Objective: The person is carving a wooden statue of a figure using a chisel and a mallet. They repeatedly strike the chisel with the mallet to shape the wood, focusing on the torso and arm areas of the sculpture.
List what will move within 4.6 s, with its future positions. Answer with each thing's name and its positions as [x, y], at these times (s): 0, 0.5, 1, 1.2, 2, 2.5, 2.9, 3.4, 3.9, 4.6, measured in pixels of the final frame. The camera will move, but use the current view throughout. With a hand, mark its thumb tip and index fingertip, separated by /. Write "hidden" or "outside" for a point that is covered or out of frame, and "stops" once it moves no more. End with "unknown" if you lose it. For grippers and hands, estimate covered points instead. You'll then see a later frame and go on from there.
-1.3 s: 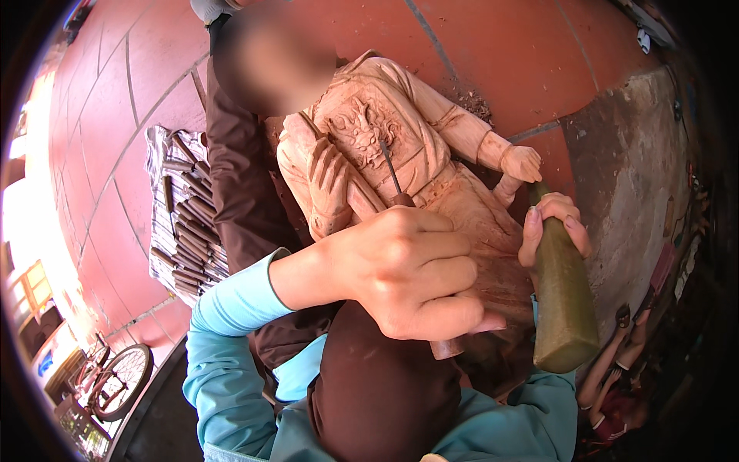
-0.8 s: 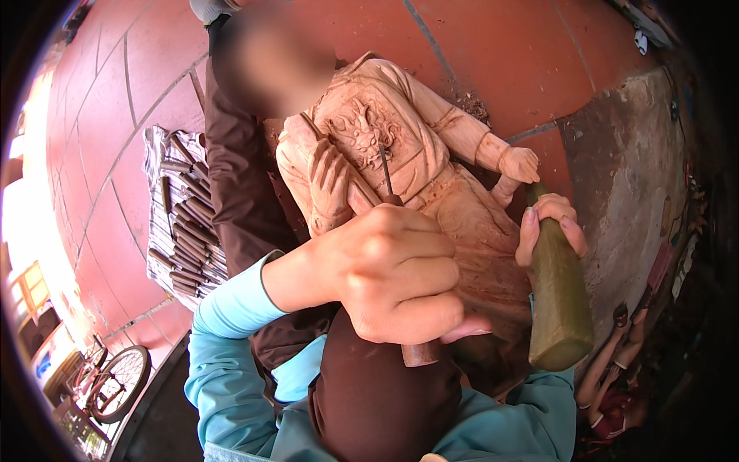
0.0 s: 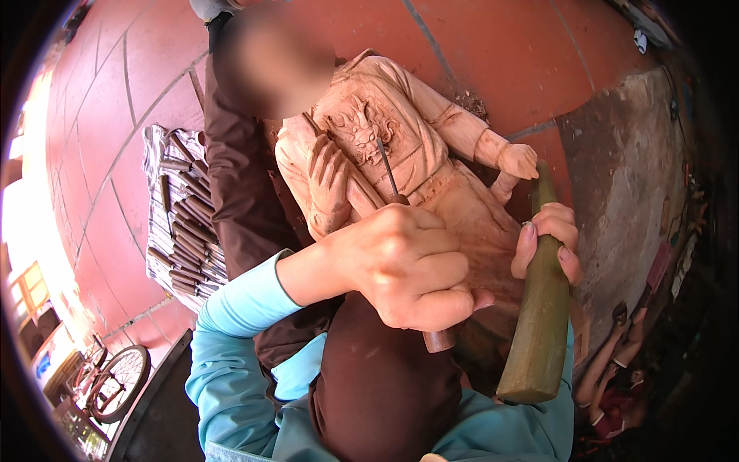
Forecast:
wood-handled chisel: [400, 201] [404, 205] [411, 204] [413, 203] [403, 199] [402, 186] [419, 202] [412, 204] [420, 200] [445, 182]
green tapered wooden mallet: [543, 295] [522, 292] [533, 286] [535, 285] [521, 285] [528, 282] [541, 284] [540, 284] [536, 285] [551, 276]
left hand: [479, 290]/[431, 284] [472, 291]/[434, 283] [485, 277]/[435, 284] [487, 274]/[438, 282] [478, 282]/[427, 283] [484, 262]/[434, 268] [495, 289]/[450, 285] [495, 281]/[446, 284] [505, 260]/[457, 275] [527, 206]/[501, 231]
right hand: [530, 219]/[565, 249] [541, 216]/[546, 256] [541, 211]/[550, 249] [541, 210]/[553, 248] [534, 211]/[542, 244] [536, 205]/[547, 236] [535, 208]/[558, 238] [535, 210]/[558, 240] [535, 210]/[550, 241] [536, 212]/[570, 222]

